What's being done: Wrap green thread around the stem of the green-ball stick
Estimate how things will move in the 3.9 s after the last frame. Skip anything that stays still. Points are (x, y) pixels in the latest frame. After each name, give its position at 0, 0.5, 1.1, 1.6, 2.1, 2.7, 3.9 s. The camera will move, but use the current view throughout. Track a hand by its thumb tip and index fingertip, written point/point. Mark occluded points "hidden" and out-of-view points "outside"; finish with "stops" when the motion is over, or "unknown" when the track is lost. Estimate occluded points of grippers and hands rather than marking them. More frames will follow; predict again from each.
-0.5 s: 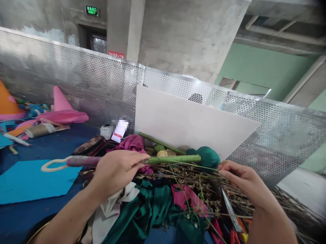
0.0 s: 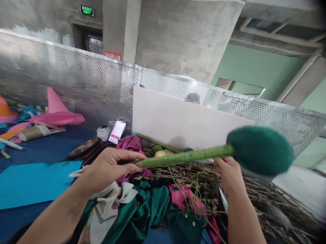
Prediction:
green-ball stick with wrapped stem: (171, 159) (125, 102) (114, 96) (134, 110) (174, 147) (182, 157) (176, 187)
thin green thread: (196, 182) (177, 153) (193, 170) (238, 178) (146, 195) (163, 181) (169, 179)
left hand: (139, 168)/(143, 159) (109, 144)/(109, 133) (99, 141)/(101, 129) (110, 149)/(116, 138) (153, 170)/(155, 159) (163, 178)/(163, 168) (162, 191)/(164, 191)
right hand: (211, 153)/(208, 159) (189, 157)/(190, 161) unknown

